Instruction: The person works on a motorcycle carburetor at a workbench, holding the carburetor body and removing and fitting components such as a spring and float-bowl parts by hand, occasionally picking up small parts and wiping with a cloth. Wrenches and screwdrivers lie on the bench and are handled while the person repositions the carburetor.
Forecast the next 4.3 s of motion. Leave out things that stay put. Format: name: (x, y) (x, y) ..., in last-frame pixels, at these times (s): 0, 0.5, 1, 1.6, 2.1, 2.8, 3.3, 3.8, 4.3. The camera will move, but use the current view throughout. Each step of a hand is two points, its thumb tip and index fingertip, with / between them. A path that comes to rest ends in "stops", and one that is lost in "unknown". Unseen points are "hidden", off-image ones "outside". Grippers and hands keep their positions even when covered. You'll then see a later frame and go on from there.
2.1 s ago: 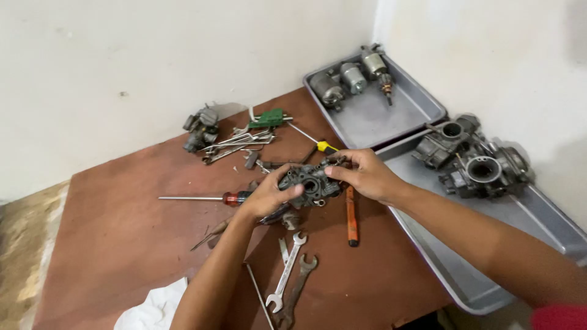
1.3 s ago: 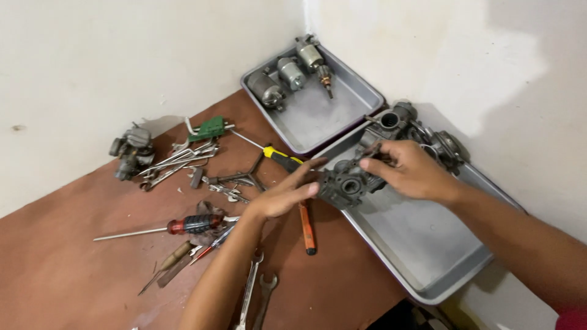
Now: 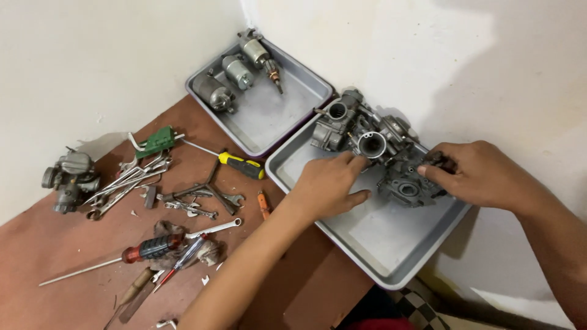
dark grey carburetor: (412, 182) (421, 175) (420, 166) (422, 165) (417, 164) (385, 149) (385, 149) (385, 149) hidden
silver carburetor body: (71, 179) (71, 179) (71, 179) (71, 179) (71, 179) (71, 179) (71, 179) (71, 179) (53, 178)
large carburetor with round top cover: (382, 143) (383, 140) (377, 135) (376, 135) (375, 138) (347, 136) (347, 136) hidden hidden
red and black handled screwdriver: (131, 255) (131, 255) (131, 255) (131, 255) (131, 255) (131, 255) (131, 255) (119, 263) (121, 256)
round grey carburetor cap: (63, 205) (63, 205) (63, 205) (63, 205) (63, 205) (63, 205) (63, 205) (63, 205) (51, 207)
left hand: (365, 193)/(359, 163) (394, 174)/(393, 169) (400, 162)/(395, 147) (397, 169)/(397, 134) (352, 198)/(368, 132) (248, 235)/(244, 209) (146, 271)/(140, 262) (118, 260)/(113, 254) (112, 252)/(106, 249)
right hand: (427, 172)/(436, 174) (436, 167)/(446, 168) (438, 149)/(462, 129) (415, 196)/(445, 138) (420, 189)/(439, 134) (295, 222)/(285, 197) (177, 227)/(174, 210) (101, 208)/(106, 197) (75, 191)/(80, 186)

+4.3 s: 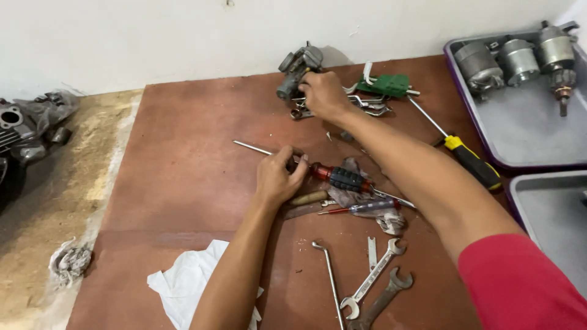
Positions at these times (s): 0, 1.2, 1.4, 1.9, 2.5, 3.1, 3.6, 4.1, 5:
silver carburetor body: (299, 70) (272, 145) (273, 148) (274, 151) (280, 152) (277, 154) (278, 153) (278, 153) (277, 160)
red and black handled screwdriver: (317, 171) hidden hidden (335, 201) stops
round grey carburetor cap: (284, 93) (275, 180) (276, 185) (277, 190) (277, 190) (273, 190) (269, 187) (270, 187) (276, 198)
left hand: (306, 160)/(302, 155) (231, 141)/(249, 132) (234, 142)/(251, 134) (239, 140)/(258, 133) (250, 139)/(267, 138) (243, 137)/(267, 135) (261, 138)/(273, 140) (255, 134)/(270, 137) (222, 136)/(268, 129)
right hand: (297, 90)/(301, 88) (300, 168)/(293, 171) (294, 181)/(293, 180) (293, 187)/(286, 151) (299, 181)/(283, 129) (293, 190)/(278, 128) (276, 184)/(265, 140) (282, 187)/(268, 144) (292, 195)/(273, 138)

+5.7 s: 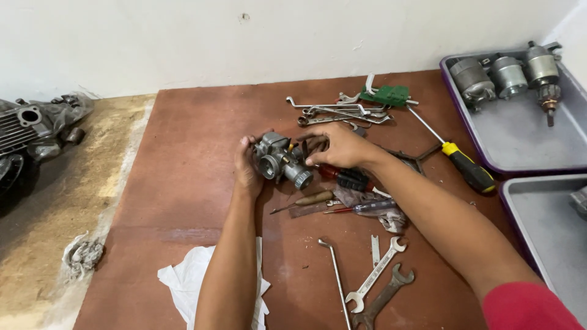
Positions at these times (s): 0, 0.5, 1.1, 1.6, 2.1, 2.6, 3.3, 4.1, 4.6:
red and black handled screwdriver: (327, 171) (327, 171) (327, 171) (332, 167) (338, 150) (360, 152) stops
round grey carburetor cap: (303, 180) (312, 171) (314, 163) stops
left hand: (244, 134)/(256, 137) (240, 140)/(251, 156) (235, 141)/(249, 158) (253, 135)/(265, 139) (250, 136)/(258, 151) (246, 139)/(261, 139) (236, 143)/(251, 158) (282, 151)/(269, 137) (288, 150)/(273, 140)
right hand: (308, 166)/(297, 141) (310, 159)/(302, 146) (307, 151)/(300, 137) (325, 160)/(316, 145) (342, 160)/(335, 144) (326, 176)/(324, 162) (312, 182)/(322, 175) (308, 186)/(322, 174) (312, 183)/(324, 173)

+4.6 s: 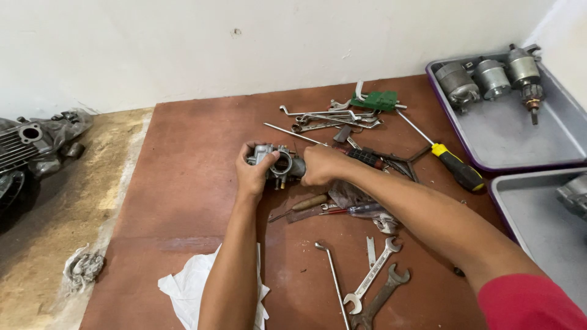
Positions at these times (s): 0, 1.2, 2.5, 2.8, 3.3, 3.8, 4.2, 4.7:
round grey carburetor cap: (306, 167) (305, 166) (308, 166) (308, 165) (308, 164) (328, 168) hidden hidden
left hand: (280, 154)/(266, 144) (280, 154)/(264, 145) (276, 151)/(263, 145) (277, 151)/(265, 144) (274, 151)/(263, 145) (270, 152)/(259, 148) stops
right hand: (305, 185)/(316, 175) (307, 180)/(316, 172) (308, 178)/(305, 158) (305, 170)/(305, 164) (301, 179)/(303, 150) (307, 176)/(305, 158) (305, 179)/(304, 158) (316, 173)/(313, 157)

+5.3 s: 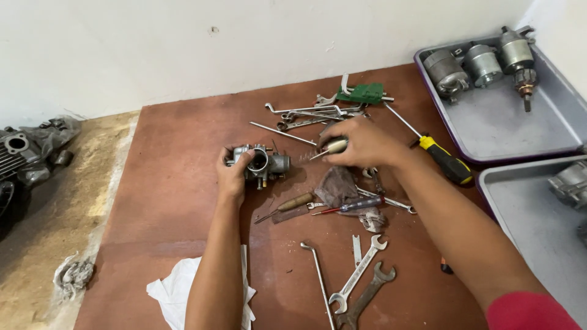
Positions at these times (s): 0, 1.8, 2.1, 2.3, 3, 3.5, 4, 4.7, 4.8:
round grey carburetor cap: hidden hidden hidden hidden hidden (311, 220) (307, 204) (309, 217) (310, 217)
brass throttle slide with needle: (336, 147) (294, 253) (294, 256) (299, 244) (297, 255) (306, 255) stops
long coil spring: (306, 159) (266, 268) (266, 269) (270, 256) (267, 252) stops
right hand: (331, 159)/(323, 144) (302, 263)/(303, 253) (298, 267)/(301, 254) (304, 253)/(305, 242) (300, 269)/(310, 254) (299, 221)/(298, 219) (311, 210)/(300, 200) (324, 223)/(306, 205) (320, 229)/(303, 208)

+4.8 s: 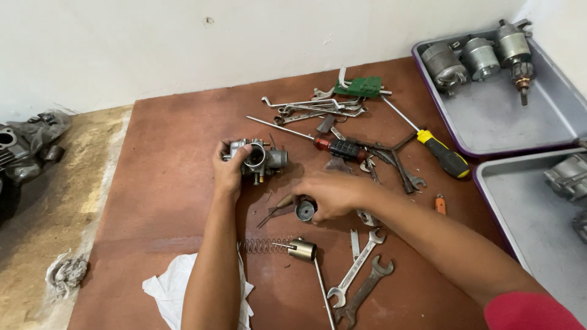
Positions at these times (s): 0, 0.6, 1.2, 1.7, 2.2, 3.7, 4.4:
round grey carburetor cap: (305, 211) (297, 194) (296, 190) (298, 172) (300, 173) (293, 167) (294, 168)
left hand: (252, 146)/(242, 140) (252, 146)/(242, 141) (251, 146)/(240, 140) (252, 146)/(242, 141) (243, 139)/(244, 141) (213, 138)/(241, 142) (215, 138)/(242, 143)
right hand: (316, 223)/(299, 201) (302, 185)/(298, 194) (301, 182)/(301, 194) (304, 181)/(307, 174) (305, 180)/(308, 171) (286, 210)/(287, 173) (293, 212)/(288, 183)

